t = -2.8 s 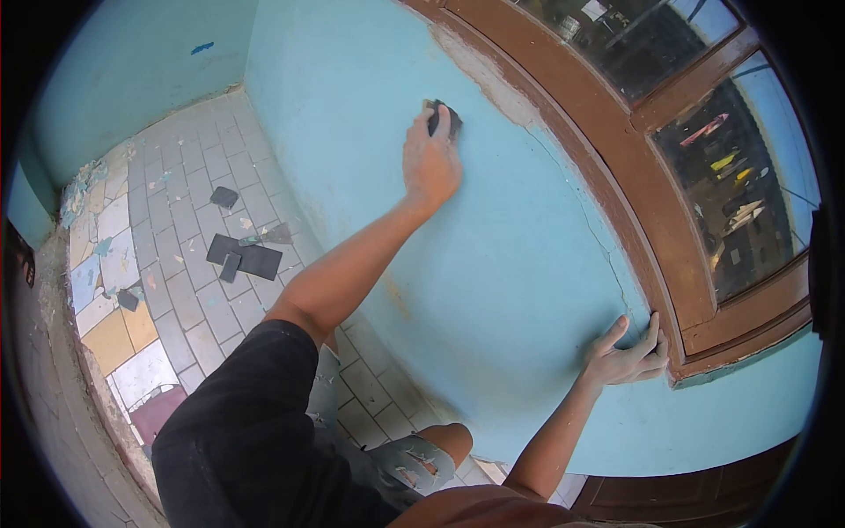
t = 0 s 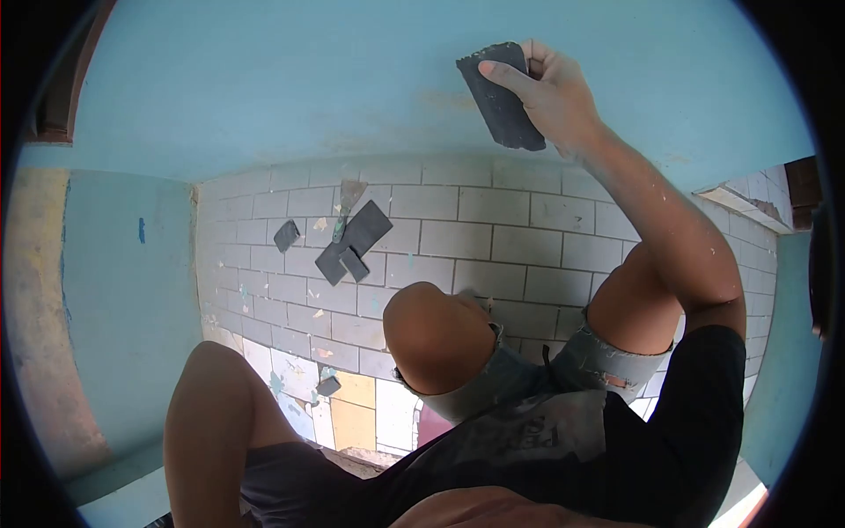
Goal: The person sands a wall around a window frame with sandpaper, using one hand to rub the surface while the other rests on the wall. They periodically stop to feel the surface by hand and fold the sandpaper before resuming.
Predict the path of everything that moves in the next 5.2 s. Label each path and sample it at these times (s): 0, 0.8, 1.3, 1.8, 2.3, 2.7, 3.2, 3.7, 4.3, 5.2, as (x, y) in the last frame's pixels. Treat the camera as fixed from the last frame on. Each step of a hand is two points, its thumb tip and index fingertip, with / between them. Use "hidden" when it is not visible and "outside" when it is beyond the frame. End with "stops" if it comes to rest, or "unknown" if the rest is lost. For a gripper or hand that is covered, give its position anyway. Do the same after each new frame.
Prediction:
dark folded sandpaper sheet: hidden hidden (468, 20) outside hidden outside outside outside outside hidden

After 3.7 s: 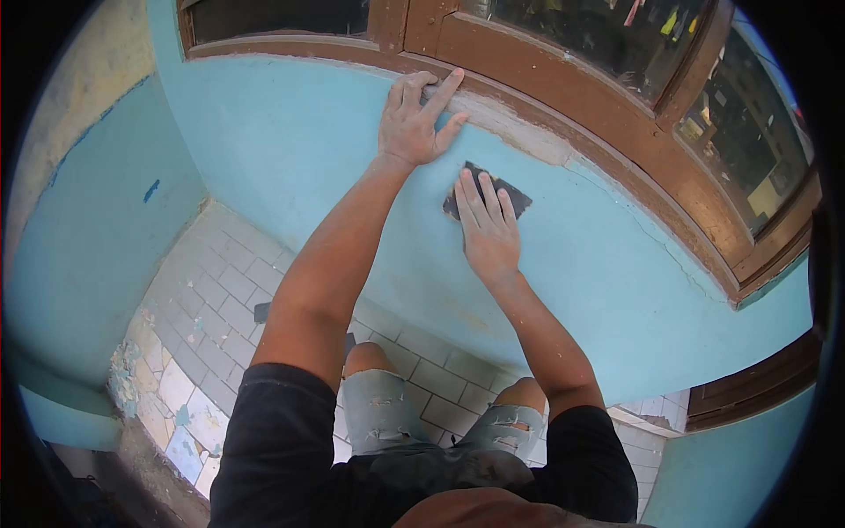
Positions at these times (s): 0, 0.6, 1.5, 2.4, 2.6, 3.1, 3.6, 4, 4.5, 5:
dark folded sandpaper sheet: (486, 198) (565, 233) hidden (677, 331) (677, 316) (721, 336) (736, 358) (743, 364) (725, 352) (720, 334)
right hand: (471, 210)/(462, 180) (539, 242)/(551, 210) unknown

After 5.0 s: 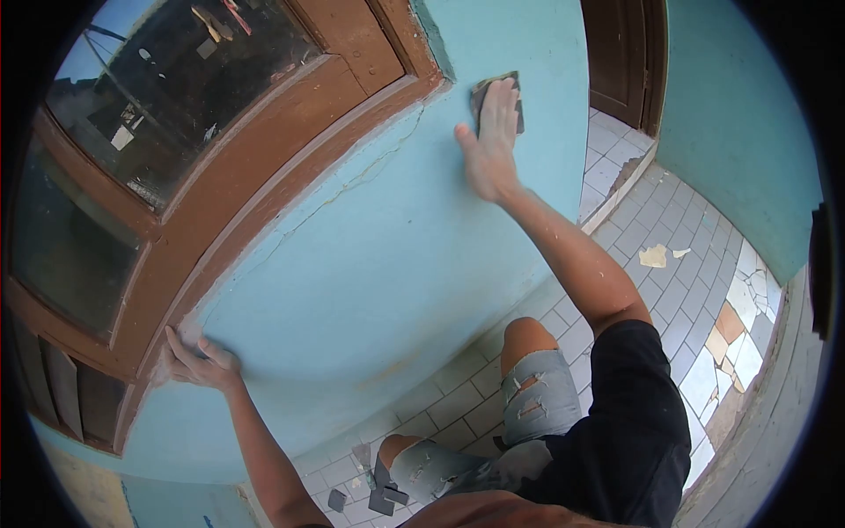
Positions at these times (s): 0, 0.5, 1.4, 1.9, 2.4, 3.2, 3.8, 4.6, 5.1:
dark folded sandpaper sheet: (498, 104) (515, 97) (530, 84) (538, 78) (495, 96) (445, 135) (507, 94) (461, 115) (366, 190)
right hand: (481, 100)/(520, 74) (505, 75)/(540, 71) unknown

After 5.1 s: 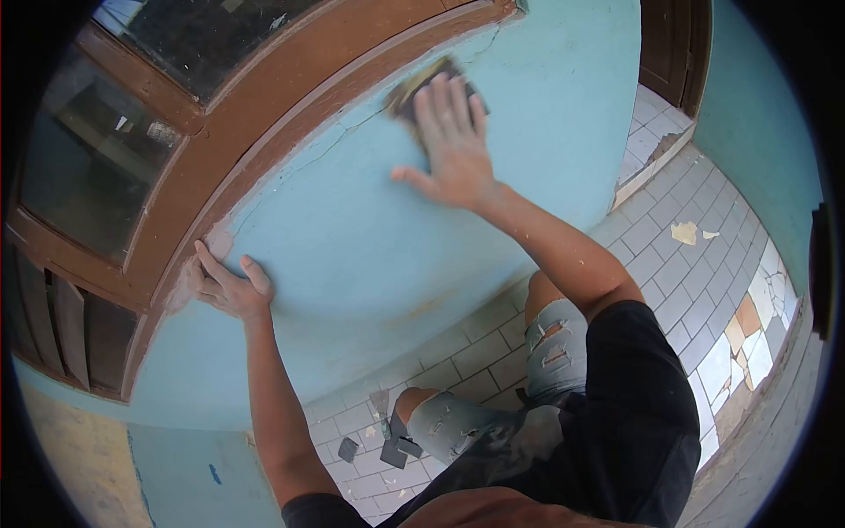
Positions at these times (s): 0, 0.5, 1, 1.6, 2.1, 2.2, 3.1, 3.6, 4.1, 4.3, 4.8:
dark folded sandpaper sheet: (436, 98) (412, 144) (413, 151) (561, 49) (515, 49) (385, 117) (427, 133) (410, 205) (375, 185) (537, 59) (475, 68)
right hand: (420, 132)/(466, 71) (407, 203)/(413, 126) (416, 179)/(434, 107) (478, 73)/(539, 47) (417, 94)/(483, 46) (365, 188)/(391, 114) (423, 171)/(452, 107) (415, 246)/(411, 191) (385, 240)/(376, 172) (471, 81)/(523, 49) (387, 128)/(450, 64)

